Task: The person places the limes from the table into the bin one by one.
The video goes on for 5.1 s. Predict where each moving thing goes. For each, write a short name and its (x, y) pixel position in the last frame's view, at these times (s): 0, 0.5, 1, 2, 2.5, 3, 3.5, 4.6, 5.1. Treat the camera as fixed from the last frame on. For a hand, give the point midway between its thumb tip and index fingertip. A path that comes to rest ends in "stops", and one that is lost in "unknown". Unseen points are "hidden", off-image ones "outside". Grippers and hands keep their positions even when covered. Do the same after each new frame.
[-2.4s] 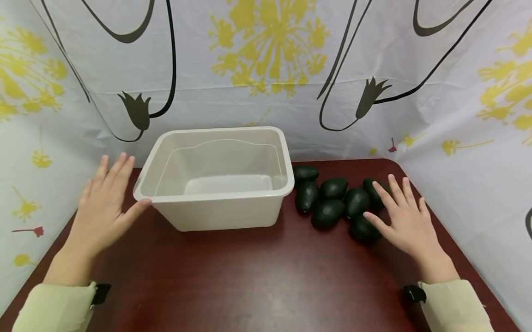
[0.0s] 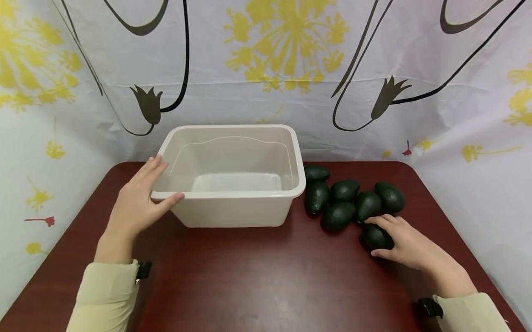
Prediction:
dark green avocado-shaped fruit: (377, 237) (374, 230) (365, 216) (343, 200) (334, 191) (319, 180) (299, 167) (235, 179) (235, 179)
right hand: (373, 238) (367, 230) (360, 217) (334, 198) (328, 193) (312, 184) (290, 171) (271, 158) (283, 155)

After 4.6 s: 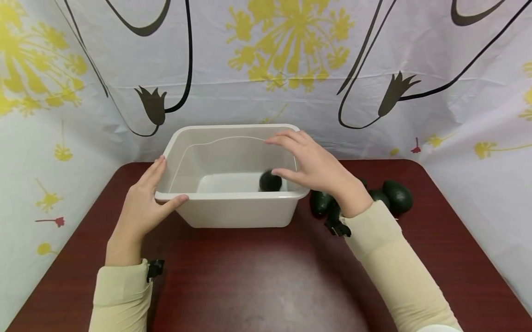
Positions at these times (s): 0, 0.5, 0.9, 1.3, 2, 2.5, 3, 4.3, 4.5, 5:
right hand: (274, 158) (286, 155) (302, 154) (311, 154) (327, 160) (341, 162) (370, 169) (391, 186) stops

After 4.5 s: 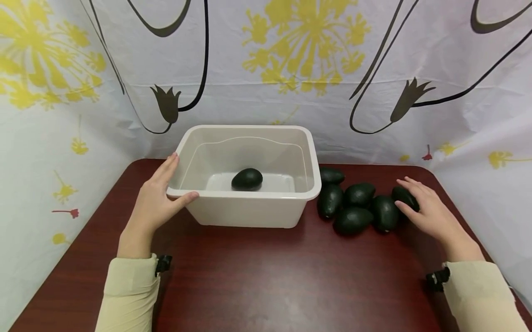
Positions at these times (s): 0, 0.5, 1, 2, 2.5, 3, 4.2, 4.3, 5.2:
dark green avocado-shaped fruit: (406, 200) (406, 200) (403, 199) (407, 206) (411, 204) (408, 198) (372, 182) (369, 180) (346, 167)
right hand: (401, 191) (401, 193) (399, 195) (403, 204) (408, 201) (404, 194) (368, 178) (364, 176) (342, 164)

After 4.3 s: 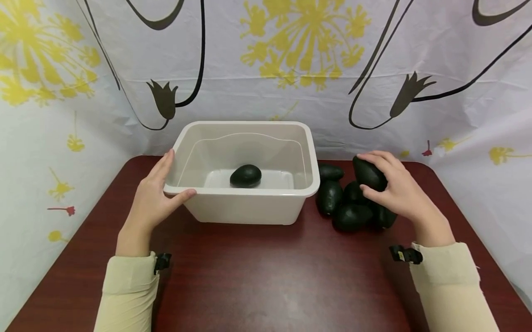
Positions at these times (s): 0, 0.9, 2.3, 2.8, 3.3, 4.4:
dark green avocado-shaped fruit: (370, 174) (346, 161) (303, 155) (291, 158) hidden hidden
right hand: (364, 172) (341, 159) (297, 155) (286, 158) (296, 155) (336, 156)

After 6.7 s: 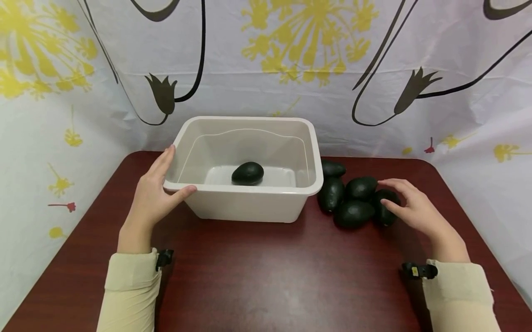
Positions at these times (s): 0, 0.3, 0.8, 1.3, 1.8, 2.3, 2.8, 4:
right hand: (385, 192) (384, 195) (381, 200) (379, 202) (380, 203) (385, 200) (387, 195) (378, 197)

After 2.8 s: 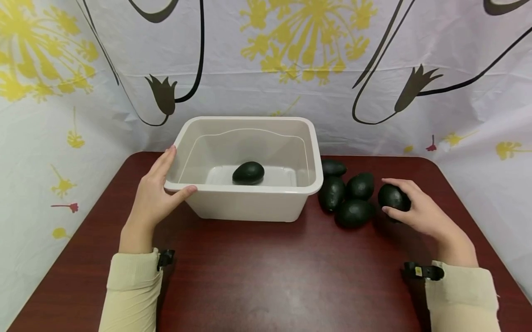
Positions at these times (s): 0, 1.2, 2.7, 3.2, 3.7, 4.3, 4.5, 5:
dark green avocado-shaped fruit: (394, 200) (388, 198) (338, 176) (310, 168) (294, 165) hidden hidden hidden
right hand: (388, 194) (379, 196) (331, 176) (302, 167) (293, 156) (329, 151) (337, 155) (354, 179)

